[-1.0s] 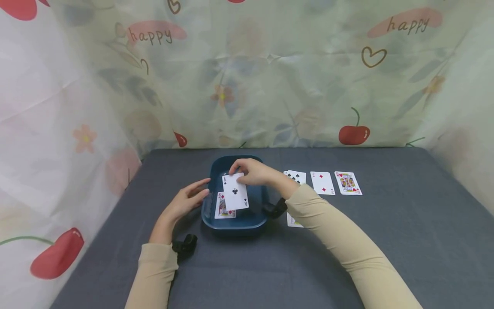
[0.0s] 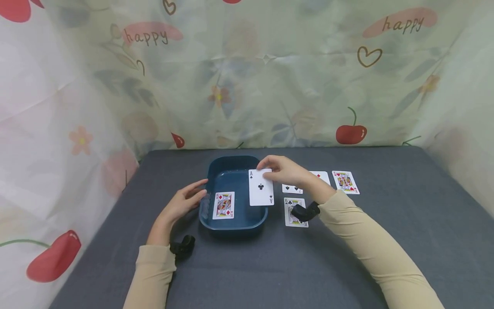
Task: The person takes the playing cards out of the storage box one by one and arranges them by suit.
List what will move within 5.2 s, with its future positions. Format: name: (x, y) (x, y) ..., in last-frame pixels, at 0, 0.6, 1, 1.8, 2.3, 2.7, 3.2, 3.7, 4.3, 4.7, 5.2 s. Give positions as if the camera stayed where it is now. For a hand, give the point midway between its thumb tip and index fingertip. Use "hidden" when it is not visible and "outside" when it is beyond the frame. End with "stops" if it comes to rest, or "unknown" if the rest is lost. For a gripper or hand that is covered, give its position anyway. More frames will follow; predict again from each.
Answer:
ace of clubs playing card: (261, 187) (282, 190) (292, 193) (296, 207) (295, 213) (294, 209) stops
right hand: (260, 172) (280, 175) (290, 178) (294, 194) (293, 198) (286, 189) (263, 177) (231, 177) (218, 186) (221, 194) (224, 196)

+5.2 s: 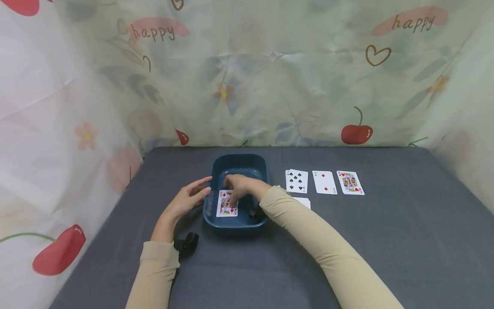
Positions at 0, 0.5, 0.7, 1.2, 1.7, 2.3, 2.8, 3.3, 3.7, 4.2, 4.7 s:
queen of diamonds playing card: (227, 203) (228, 206) (226, 205) (225, 195) (239, 189) (266, 186) (300, 182) (325, 178) (327, 179) stops
right hand: (228, 194) (228, 195) (226, 192) (225, 183) (239, 176) (264, 172) (297, 168) (321, 165) (323, 168) (323, 167) (326, 160)

